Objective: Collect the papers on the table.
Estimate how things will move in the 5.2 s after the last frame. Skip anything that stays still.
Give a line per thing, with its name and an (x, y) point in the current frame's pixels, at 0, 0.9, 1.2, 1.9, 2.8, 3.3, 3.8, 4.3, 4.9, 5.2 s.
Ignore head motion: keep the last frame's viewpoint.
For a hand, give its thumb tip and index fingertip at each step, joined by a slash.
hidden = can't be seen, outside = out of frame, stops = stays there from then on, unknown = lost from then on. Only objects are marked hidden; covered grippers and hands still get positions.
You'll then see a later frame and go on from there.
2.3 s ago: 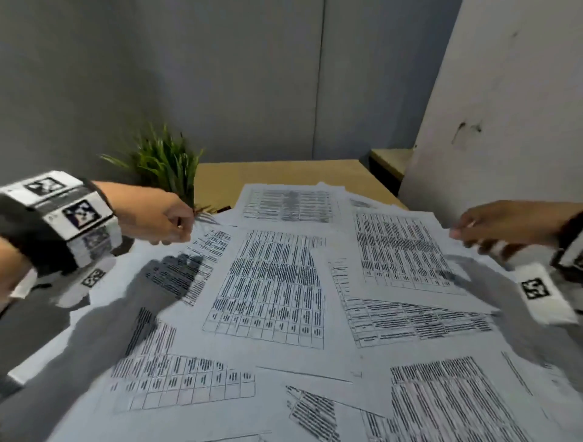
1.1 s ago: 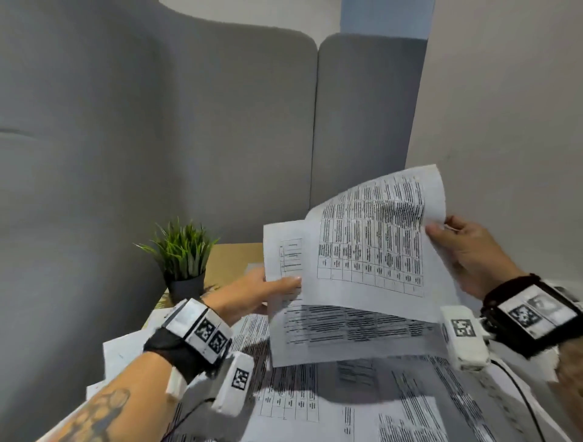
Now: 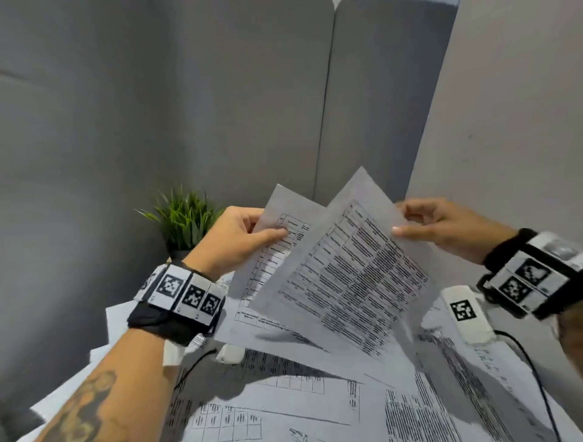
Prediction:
stack of printed papers: (332, 278) (314, 242) (306, 243) (250, 255) (278, 223) (279, 233) (253, 232) (246, 235) (285, 235) (284, 217)
printed paper sheet: (291, 378) (291, 378) (291, 378) (283, 347) (335, 229) hidden hidden hidden hidden hidden
printed paper sheet: (306, 253) (306, 253) (306, 253) (306, 253) hidden hidden (322, 248) (320, 242) (295, 202) (359, 204)
left hand: (285, 232)/(291, 225) (280, 236)/(280, 220) (278, 248)/(270, 251) (226, 250)/(226, 249) (249, 224)/(236, 204) (250, 243)/(247, 252) (229, 245)/(234, 242) (226, 248)/(230, 241) (252, 235)/(258, 243) (247, 219)/(247, 233)
right hand: (392, 233)/(383, 229) (354, 217)/(356, 205) (340, 229)/(340, 222) (319, 290)/(330, 285) (328, 215)/(327, 202) (322, 207)/(314, 222) (322, 269)/(344, 269) (337, 263)/(344, 260) (336, 161)/(336, 166) (373, 136)/(338, 154)

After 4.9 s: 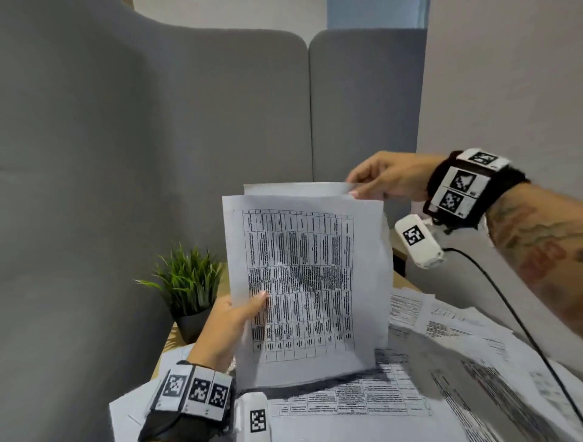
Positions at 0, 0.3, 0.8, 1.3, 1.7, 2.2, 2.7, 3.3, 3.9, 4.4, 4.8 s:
stack of printed papers: (303, 287) (299, 268) (304, 259) (305, 277) (283, 289) (280, 292) (281, 293) (302, 265) (328, 296) (329, 290) (288, 276)
printed paper sheet: (319, 264) (388, 255) hidden hidden hidden hidden hidden hidden hidden hidden hidden
printed paper sheet: hidden hidden hidden hidden (375, 309) (376, 307) (380, 306) (356, 230) hidden hidden hidden
left hand: (266, 291)/(274, 299) (258, 275)/(260, 289) (271, 284)/(251, 256) (270, 292)/(274, 296) (251, 296)/(258, 297) (250, 297)/(255, 295) (249, 299)/(254, 294) (257, 280)/(265, 268) (290, 292)/(277, 266) (302, 306)/(297, 298) (267, 290)/(264, 279)
right hand: (345, 202)/(344, 204) (381, 171)/(344, 191) (354, 238)/(348, 220) (342, 242)/(337, 251) (382, 308)/(404, 286) (389, 314)/(408, 300) (405, 287)/(411, 283) (384, 286)/(376, 282) (371, 296)/(361, 276) (361, 298)/(365, 295) (393, 354)/(385, 312)

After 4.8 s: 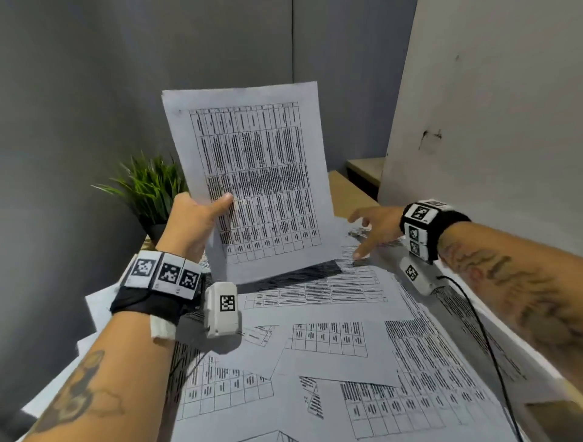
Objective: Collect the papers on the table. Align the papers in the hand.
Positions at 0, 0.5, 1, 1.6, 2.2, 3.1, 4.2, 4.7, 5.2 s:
stack of printed papers: (255, 182) (257, 180) (256, 175) (260, 151) (222, 153) (169, 129) (266, 159) (284, 176) (285, 183)
printed paper sheet: (314, 287) (311, 287) (334, 181) (346, 130) hidden hidden hidden hidden hidden
printed paper sheet: (258, 339) (258, 339) (258, 339) (258, 339) (258, 339) (228, 301) hidden hidden hidden
left hand: (232, 195)/(230, 184) (238, 186)/(226, 181) (224, 189)/(232, 182) (236, 171)/(236, 166) (193, 161)/(176, 155) (153, 154)/(125, 187) (220, 162)/(218, 149) (237, 182)/(235, 164) (249, 203)/(249, 190)
right hand: (352, 258)/(351, 225) (336, 268)/(334, 235) (363, 187)/(363, 187) (330, 180)/(331, 171) (328, 161)/(306, 194) (257, 292)/(280, 274) (324, 179)/(321, 168) (322, 176)/(323, 160) (320, 183)/(322, 175)

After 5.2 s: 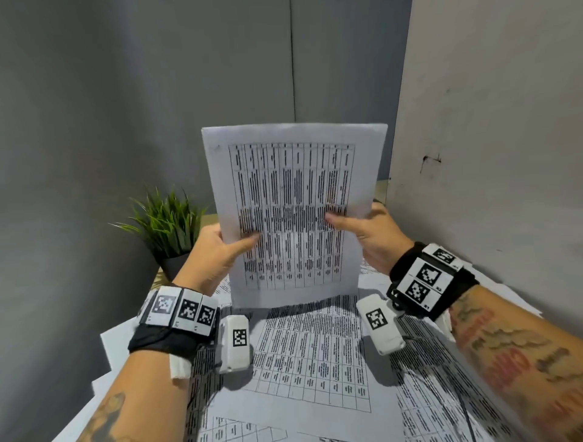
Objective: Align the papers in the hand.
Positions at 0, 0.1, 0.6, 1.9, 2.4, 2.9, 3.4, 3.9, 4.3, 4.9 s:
stack of printed papers: (293, 216) (287, 214) (251, 197) (278, 193) (287, 212) (302, 197) (277, 213) (249, 205) (228, 195) (293, 222)
printed paper sheet: hidden hidden hidden hidden hidden hidden hidden (387, 286) (379, 260) (340, 232)
left hand: (260, 236)/(260, 224) (249, 224)/(252, 226) (224, 220)/(226, 207) (239, 204)/(238, 197) (248, 209)/(246, 207) (268, 219)/(259, 192) (251, 224)/(250, 211) (225, 211)/(221, 197) (207, 205)/(205, 211) (262, 213)/(273, 212)
right hand: (328, 215)/(329, 206) (328, 197)/(332, 210) (347, 315)/(349, 279) (362, 145)/(330, 150) (365, 190)/(329, 185) (345, 206)/(343, 188) (346, 221)/(341, 225) (384, 295)/(376, 270) (364, 245)/(372, 242) (322, 180)/(327, 174)

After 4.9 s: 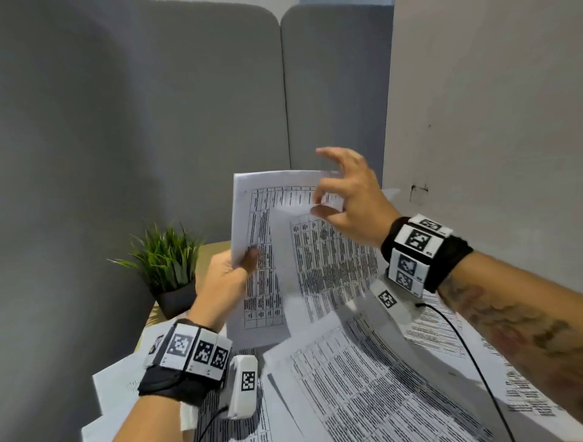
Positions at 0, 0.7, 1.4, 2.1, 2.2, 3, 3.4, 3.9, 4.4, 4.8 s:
stack of printed papers: (287, 255) (269, 257) (260, 249) (310, 283) (311, 278) (298, 258) (228, 216) (185, 204) (185, 204) (179, 201)
printed paper sheet: (332, 264) (289, 254) (277, 253) hidden hidden hidden hidden hidden hidden hidden
printed paper sheet: (373, 387) (373, 387) (346, 377) (323, 282) (322, 276) hidden hidden hidden hidden hidden
printed paper sheet: hidden hidden hidden hidden hidden hidden (224, 393) (224, 393) (221, 393) (241, 371)
left hand: (257, 248)/(267, 247) (241, 250)/(239, 241) (227, 244)/(230, 242) (276, 261)/(271, 257) (274, 261)/(270, 254) (276, 253)/(260, 234) (207, 230)/(189, 223) (176, 224)/(165, 221) (170, 222)/(135, 236) (166, 219)/(129, 232)
right hand: (314, 214)/(318, 209) (309, 277)/(310, 258) (322, 321)/(329, 307) (326, 210)/(340, 205) (326, 205)/(335, 189) (335, 237)/(329, 214) (320, 234)/(312, 257) (266, 348)/(272, 299) (266, 349)/(267, 319) (282, 320)/(286, 311)

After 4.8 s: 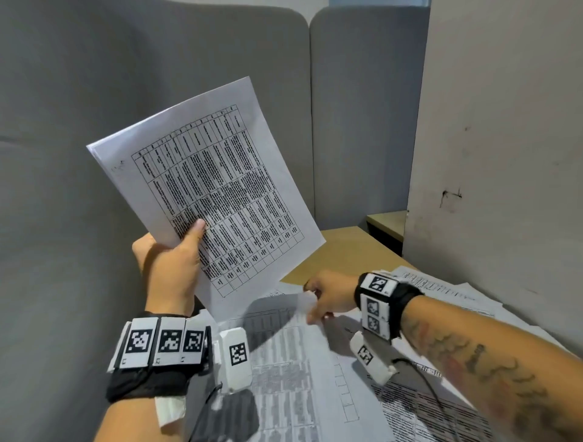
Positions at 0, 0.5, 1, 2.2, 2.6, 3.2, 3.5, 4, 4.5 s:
stack of printed papers: (214, 199) (218, 201) (212, 200) (221, 204) (208, 204) (287, 251) (302, 257) (325, 252) (318, 231)
printed paper sheet: (269, 374) (355, 387) (287, 366) hidden (295, 358) (347, 286) (330, 289) (335, 278) (336, 262)
printed paper sheet: hidden hidden (327, 388) (330, 382) (398, 355) (314, 162) (314, 165) (322, 158) (313, 140)
left hand: (201, 216)/(165, 227) (203, 217)/(172, 225) (195, 219)/(157, 227) (210, 217)/(185, 230) (189, 217)/(155, 226) (246, 230)/(257, 233) (258, 220)/(279, 228) (297, 246)/(292, 232) (291, 229)/(291, 212)
right hand: (307, 324)/(312, 314) (377, 333)/(378, 325) (303, 310)/(296, 317) (292, 349)/(297, 319) (364, 309)/(363, 302) (381, 232)/(376, 224) (364, 246)/(369, 229) (372, 246)/(368, 232) (373, 221)/(367, 205)

